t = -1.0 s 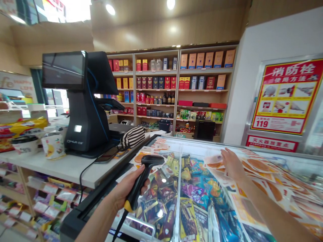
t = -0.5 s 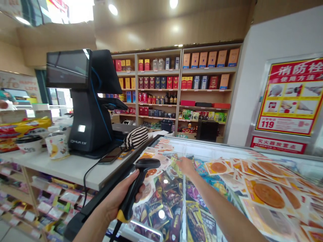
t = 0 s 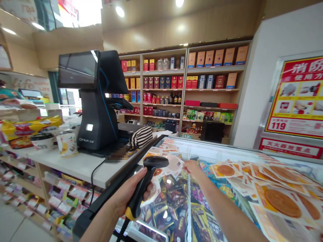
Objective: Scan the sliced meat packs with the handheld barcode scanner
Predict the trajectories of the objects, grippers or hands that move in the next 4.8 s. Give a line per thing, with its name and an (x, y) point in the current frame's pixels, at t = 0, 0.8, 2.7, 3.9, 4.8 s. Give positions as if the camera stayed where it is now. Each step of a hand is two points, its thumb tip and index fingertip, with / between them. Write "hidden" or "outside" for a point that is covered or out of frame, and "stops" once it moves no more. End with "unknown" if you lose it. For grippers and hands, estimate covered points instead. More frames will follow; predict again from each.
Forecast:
black and yellow barcode scanner: (145, 180) (181, 182) (185, 187) (221, 193) (230, 203)
sliced meat pack: hidden (214, 155) (204, 164) (146, 185) (172, 171)
left hand: (147, 169)/(153, 178) (183, 169)/(190, 180) (187, 175)/(192, 190) (184, 184)/(178, 173) unknown
right hand: (182, 163)/(181, 162) (230, 158)/(226, 157) (215, 163)/(210, 161) (219, 181)/(212, 182) (223, 186)/(220, 196)

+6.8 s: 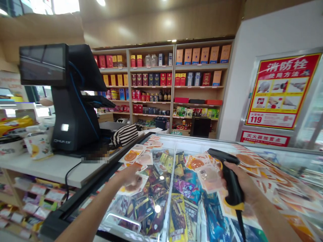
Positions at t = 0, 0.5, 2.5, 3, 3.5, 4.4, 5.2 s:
black and yellow barcode scanner: (230, 175) hidden (223, 179) (218, 182) (241, 171) hidden (223, 182)
sliced meat pack: (145, 158) hidden (162, 164) (175, 161) (186, 159) (202, 170) (202, 170)
sliced meat pack: (133, 184) (160, 162) (201, 166) (201, 166) (201, 166) hidden hidden
sliced meat pack: (130, 165) (130, 165) (130, 165) (130, 165) (130, 165) (139, 164) (155, 160)
left hand: (137, 184)/(144, 172) (159, 157)/(159, 158) (161, 167)/(156, 162) (168, 157)/(167, 157) (181, 159)/(179, 157) (143, 165)/(134, 161) unknown

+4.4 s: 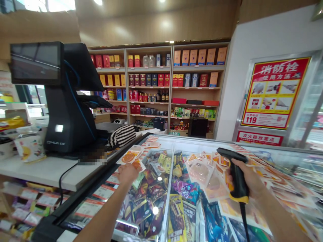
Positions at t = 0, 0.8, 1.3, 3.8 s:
black and yellow barcode scanner: hidden (221, 181) (214, 181) (215, 184)
sliced meat pack: (137, 165) (153, 161) (163, 158) (198, 173)
sliced meat pack: (129, 157) (129, 157) (129, 157) (160, 150)

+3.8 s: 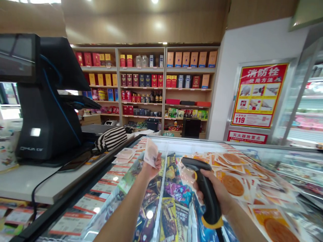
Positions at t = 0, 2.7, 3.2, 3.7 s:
black and yellow barcode scanner: (206, 187) hidden (213, 183) (212, 193)
sliced meat pack: (151, 153) (132, 190) stops
sliced meat pack: (139, 146) (149, 146) (151, 166) (151, 173)
left hand: (156, 155)/(160, 154) (153, 151)/(152, 147) (149, 176)/(151, 169) (147, 164)/(146, 162)

